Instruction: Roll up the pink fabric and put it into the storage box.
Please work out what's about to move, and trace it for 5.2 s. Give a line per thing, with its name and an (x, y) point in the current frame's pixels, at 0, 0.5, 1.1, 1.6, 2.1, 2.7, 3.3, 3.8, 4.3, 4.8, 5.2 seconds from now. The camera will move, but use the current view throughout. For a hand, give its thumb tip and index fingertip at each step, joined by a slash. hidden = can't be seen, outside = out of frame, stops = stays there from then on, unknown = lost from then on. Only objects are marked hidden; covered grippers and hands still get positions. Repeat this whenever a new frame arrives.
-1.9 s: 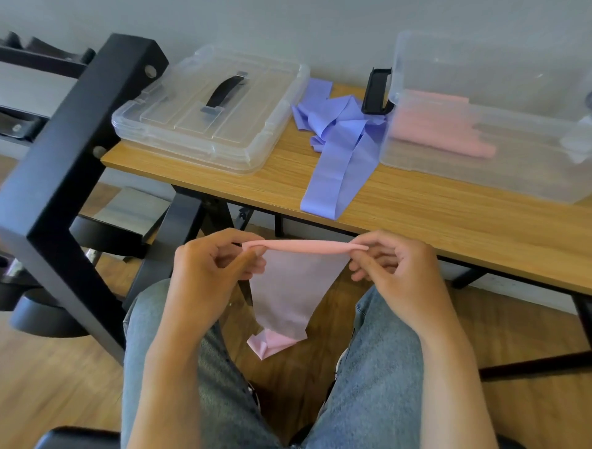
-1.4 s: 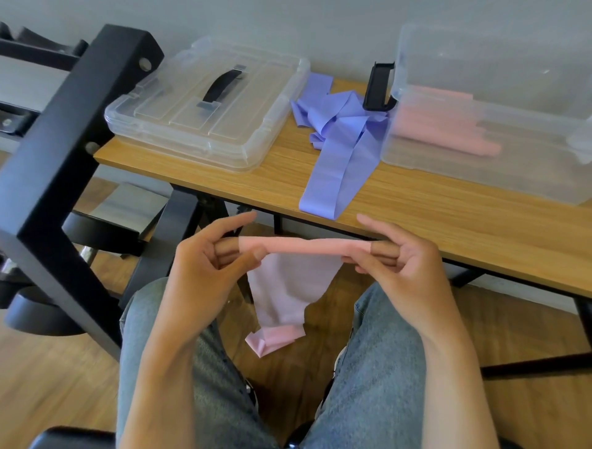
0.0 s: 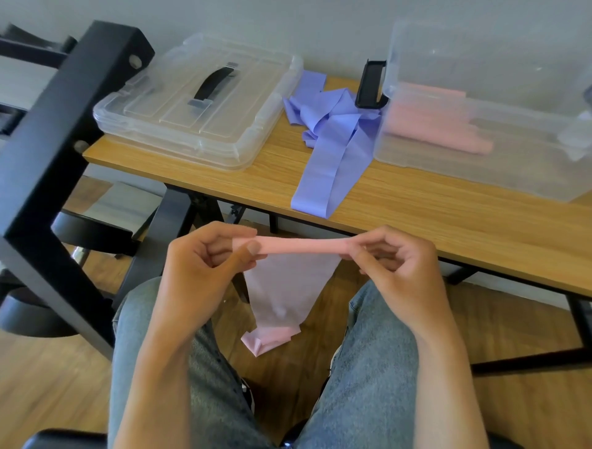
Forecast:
left hand: (253, 248)/(252, 228) (246, 240)/(251, 230) (251, 251)/(255, 236) (251, 248)/(245, 220) (249, 246)/(249, 232) (250, 249)/(254, 235) (251, 248)/(244, 215) (246, 235)/(251, 229) (248, 247)/(250, 234) (251, 261)/(249, 228) (254, 252)/(257, 236)
right hand: (350, 249)/(349, 243) (346, 251)/(344, 250) (348, 254)/(340, 248) (348, 249)/(349, 228) (347, 251)/(344, 246) (347, 248)/(342, 247) (347, 247)/(344, 221) (354, 244)/(347, 236) (344, 251)/(340, 244) (352, 251)/(348, 227) (358, 248)/(352, 238)

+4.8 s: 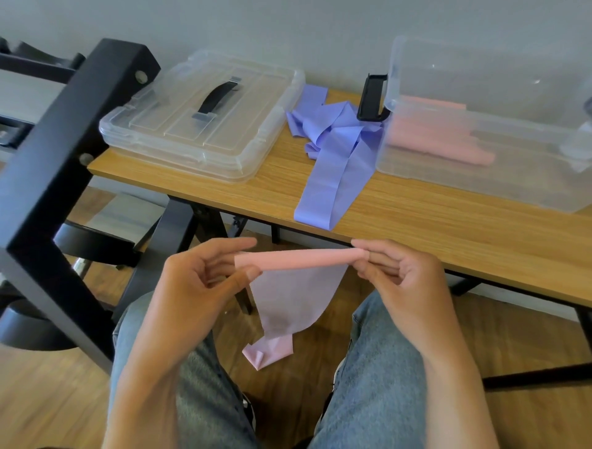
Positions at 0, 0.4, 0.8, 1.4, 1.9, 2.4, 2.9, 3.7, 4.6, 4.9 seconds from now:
pink fabric strip: (294, 285) (298, 282) (297, 287) (297, 286) (299, 285) (300, 291) (298, 291) (306, 326) (317, 359) (315, 352)
left hand: (254, 274)/(252, 241) (257, 265)/(260, 248) (256, 277)/(258, 247) (252, 261)/(252, 252) (254, 265)/(259, 254) (257, 277)/(257, 245) (251, 260)/(256, 247) (248, 279)/(254, 262) (267, 302)/(262, 272) (272, 304)/(272, 289)
right hand: (356, 264)/(352, 239) (362, 260)/(356, 250) (359, 262)/(351, 244) (363, 258)/(359, 243) (359, 262)/(355, 259) (360, 265)/(357, 238) (373, 255)/(362, 246) (388, 270)/(382, 262) (390, 299)/(391, 279) (372, 300)/(366, 297)

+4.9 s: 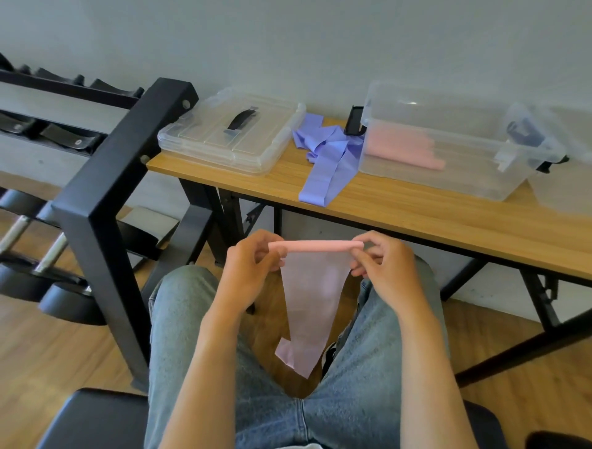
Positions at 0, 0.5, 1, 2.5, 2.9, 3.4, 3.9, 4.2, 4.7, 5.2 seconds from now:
pink fabric strip: (314, 285) (305, 276) (321, 220) (330, 202) (331, 201) (330, 199) (332, 201) (332, 199) (332, 200) (337, 201)
left hand: (283, 250)/(283, 242) (278, 242)/(275, 231) (292, 171)/(291, 171) (311, 159)/(311, 148) (311, 156)/(310, 153) (309, 158)/(310, 153) (312, 160)/(313, 156) (313, 159)/(315, 154) (310, 158)/(311, 154) (316, 163)/(316, 158)
right hand: (353, 249)/(349, 245) (349, 246)/(347, 234) (361, 178)/(359, 174) (369, 172)/(372, 158) (369, 170)/(371, 164) (370, 169)/(371, 163) (375, 165)/(375, 165) (374, 168)/(374, 163) (375, 170)/(371, 164) (375, 171)/(376, 164)

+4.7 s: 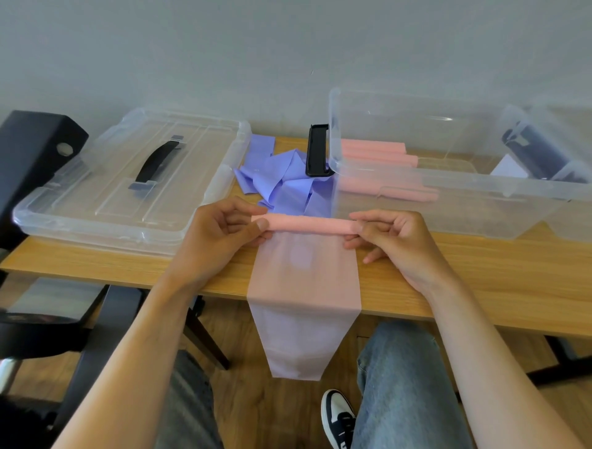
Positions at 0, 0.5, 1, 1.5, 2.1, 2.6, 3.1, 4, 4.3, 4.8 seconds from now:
pink fabric strip: (304, 280) (311, 279) (310, 283) (313, 281) (314, 281) (318, 281) (320, 281) (317, 282) (320, 283) (314, 279)
left hand: (262, 224)/(264, 213) (273, 226)/(272, 219) (264, 218)/(263, 222) (275, 217)/(277, 207) (276, 209)/(274, 205) (283, 221)/(278, 213) (278, 226)/(280, 203) (279, 223)/(281, 201) (279, 219)/(281, 212) (276, 215)/(276, 197)
right hand: (357, 227)/(350, 216) (357, 226)/(357, 217) (358, 225)/(354, 220) (365, 221)/(362, 216) (364, 218)/(364, 208) (375, 218)/(373, 207) (372, 224)/(369, 204) (367, 227)/(370, 205) (369, 219)/(371, 214) (368, 226)/(369, 206)

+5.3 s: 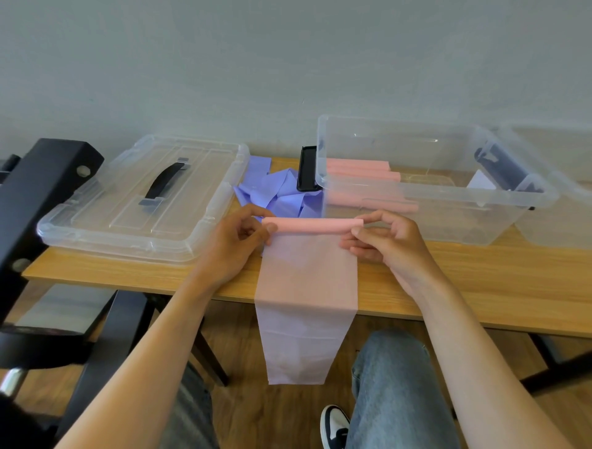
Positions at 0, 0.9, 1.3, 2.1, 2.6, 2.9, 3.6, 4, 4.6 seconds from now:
left hand: (271, 223)/(274, 218) (272, 227)/(275, 219) (272, 229)/(269, 207) (270, 228)/(264, 202) (272, 229)/(274, 218) (270, 221)/(270, 218) (272, 223)/(271, 216) (271, 228)/(269, 210) (272, 222)/(277, 217)
right hand: (354, 227)/(354, 224) (354, 234)/(353, 225) (354, 235)/(353, 214) (352, 239)/(354, 217) (349, 238)/(352, 229) (353, 231)/(350, 224) (349, 234)/(349, 225) (348, 237)/(348, 218) (354, 226)/(352, 225)

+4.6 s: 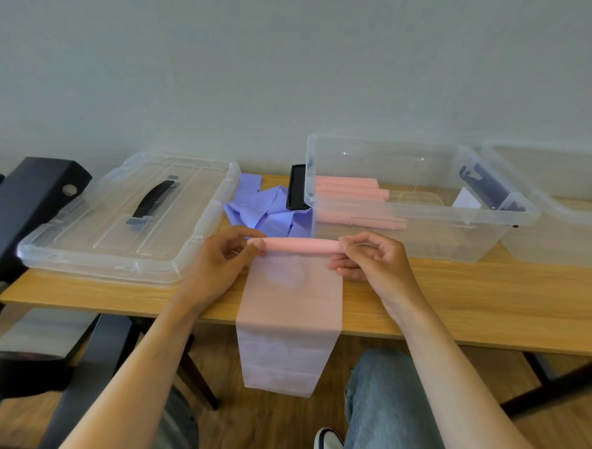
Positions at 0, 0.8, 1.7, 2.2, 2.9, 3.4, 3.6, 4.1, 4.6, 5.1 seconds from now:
left hand: (260, 242)/(266, 236) (252, 235)/(257, 238) (257, 240)/(265, 250) (259, 241)/(265, 240) (264, 246)/(267, 244) (260, 245)/(265, 239) (255, 240)/(264, 242) (257, 240)/(265, 241) (261, 246)/(269, 244) (264, 246)/(269, 251)
right hand: (343, 245)/(341, 243) (335, 255)/(336, 247) (336, 255)/(339, 248) (333, 257)/(335, 241) (335, 252)/(336, 248) (330, 259)/(334, 244) stops

